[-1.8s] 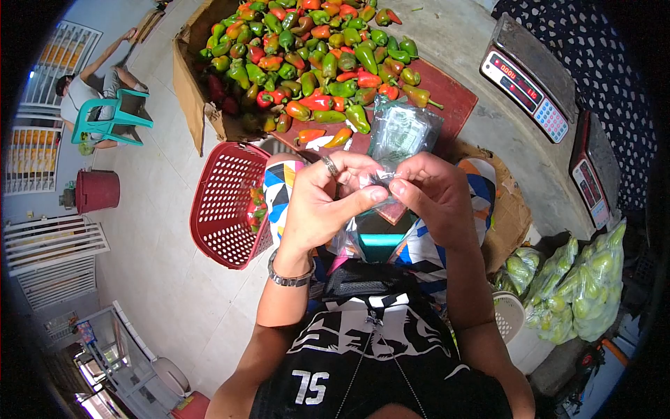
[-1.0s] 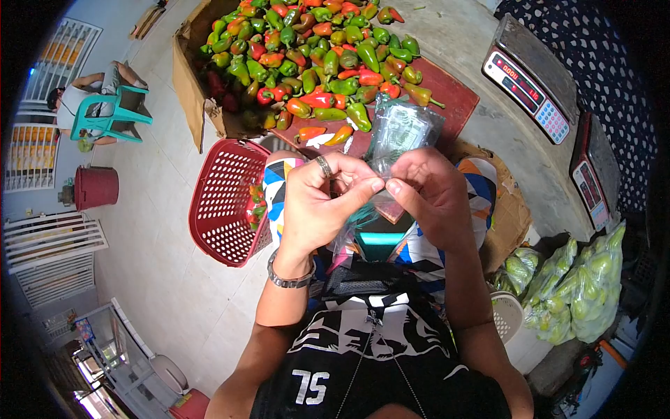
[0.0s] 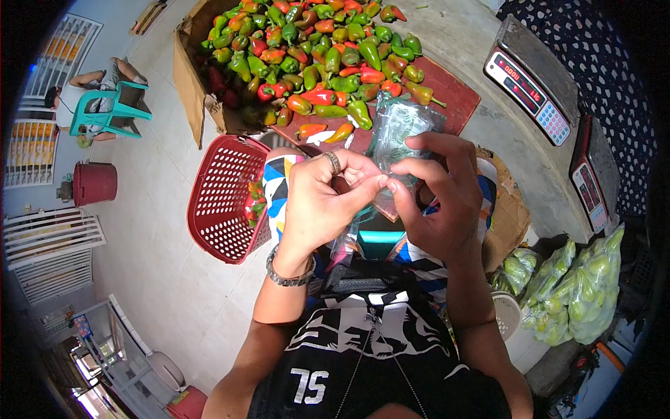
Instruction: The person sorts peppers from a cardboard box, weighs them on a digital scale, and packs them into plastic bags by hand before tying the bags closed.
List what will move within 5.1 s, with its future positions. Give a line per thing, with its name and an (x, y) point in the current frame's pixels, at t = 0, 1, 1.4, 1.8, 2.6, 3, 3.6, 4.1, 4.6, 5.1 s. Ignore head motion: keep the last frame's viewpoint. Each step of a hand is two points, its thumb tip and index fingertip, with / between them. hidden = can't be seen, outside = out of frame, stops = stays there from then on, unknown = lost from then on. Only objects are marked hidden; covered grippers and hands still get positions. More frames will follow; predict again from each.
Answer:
clear plastic bag: (371, 203) (380, 199) (381, 201) (379, 203) (379, 204) (373, 221) (371, 208) (366, 188) (374, 184) (373, 153)
left hand: (380, 178)/(376, 174) (385, 186)/(375, 181) (384, 187)/(375, 183) (388, 188)/(377, 186) (383, 177)/(372, 176) (387, 198)/(384, 193) (375, 181)/(375, 169) (341, 190)/(357, 165) (366, 191)/(384, 175) (327, 171)/(341, 158)
right hand: (401, 185)/(406, 168) (403, 184)/(410, 173) (403, 192)/(405, 174) (405, 187)/(405, 172) (404, 194)/(399, 183) (406, 203)/(401, 193) (381, 205)/(381, 199) (385, 185)/(384, 175) (366, 165)/(367, 154) (405, 155)/(394, 151)

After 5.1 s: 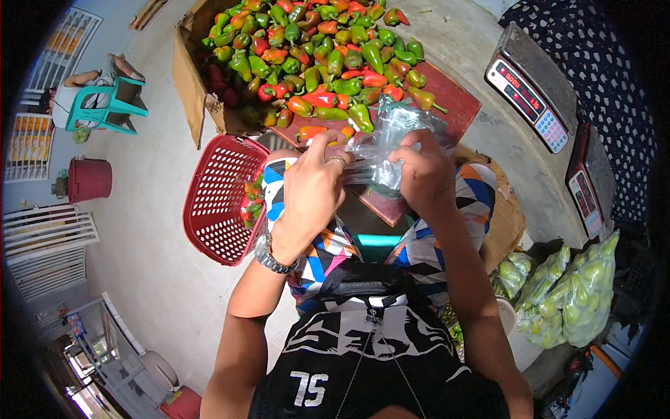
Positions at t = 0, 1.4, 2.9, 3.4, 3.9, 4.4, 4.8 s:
clear plastic bag: (377, 159) (382, 140) (314, 157) (318, 161) stops
long light green pepper: (373, 57) (373, 57) (399, 86) (458, 103) (444, 95) (509, 63) (551, 70)
left hand: (330, 176)/(345, 164) (344, 203)/(349, 163) (286, 164)/(284, 150) (289, 163)/(288, 148) stops
right hand: (409, 162)/(398, 157) (401, 208)/(391, 189) (386, 92)/(381, 86) (443, 85)/(436, 98) (448, 83)/(423, 86) (502, 60)/(494, 63) (541, 71)/(554, 76)

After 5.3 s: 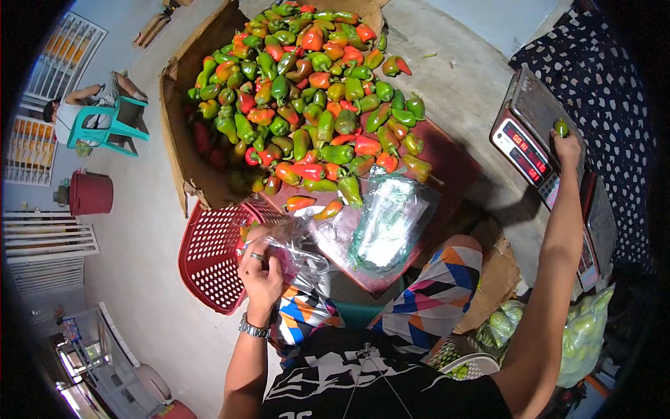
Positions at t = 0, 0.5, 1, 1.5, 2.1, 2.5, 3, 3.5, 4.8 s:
pointed red pepper: (308, 171) (308, 171) (308, 171) (322, 157) (445, 151) (555, 113) (550, 119) (550, 117) (550, 123)
short dark green pepper: (416, 107) (416, 107) (416, 107) (416, 107) (416, 107) (416, 107) (416, 107) (416, 107) (428, 112)
right hand: (554, 130)/(568, 132) (556, 131)/(577, 136) (340, 130)/(338, 118) (313, 143)/(308, 157) (434, 129)/(436, 140) (546, 112)/(553, 115) (546, 122)/(558, 122) (547, 123)/(562, 118) (432, 112)/(437, 105)

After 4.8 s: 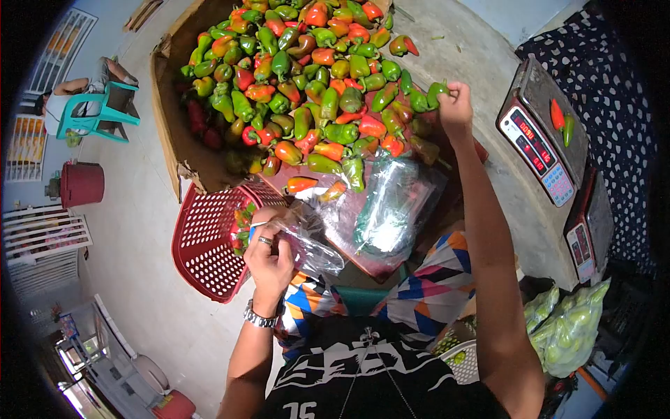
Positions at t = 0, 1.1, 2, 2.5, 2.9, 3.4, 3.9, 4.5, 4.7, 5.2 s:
clear plastic bag: (309, 243) (313, 242) (310, 241) (309, 241) (312, 237) (312, 237) (311, 236) (311, 237) (310, 238) (306, 228)
short dark green pepper: (437, 94) (460, 118) (481, 124) (585, 161) (585, 151) (585, 139) (585, 141) (579, 149) stops
left hand: (279, 239)/(280, 226) (281, 235)/(285, 224) (278, 236)/(282, 226) (280, 235)/(284, 225) (282, 236)/(285, 224) (282, 236)/(285, 225) (281, 235)/(285, 223) (281, 235)/(285, 223) (280, 236)/(284, 223) (271, 232)/(270, 206)
right hand: (442, 94)/(447, 87) (463, 102)/(458, 105) (481, 99)/(469, 109) (587, 143)/(585, 151) (578, 130)/(586, 147) (577, 127)/(582, 149) (580, 132)/(586, 153) (590, 137)/(599, 152) (598, 141)/(603, 144) (397, 164)/(409, 169)

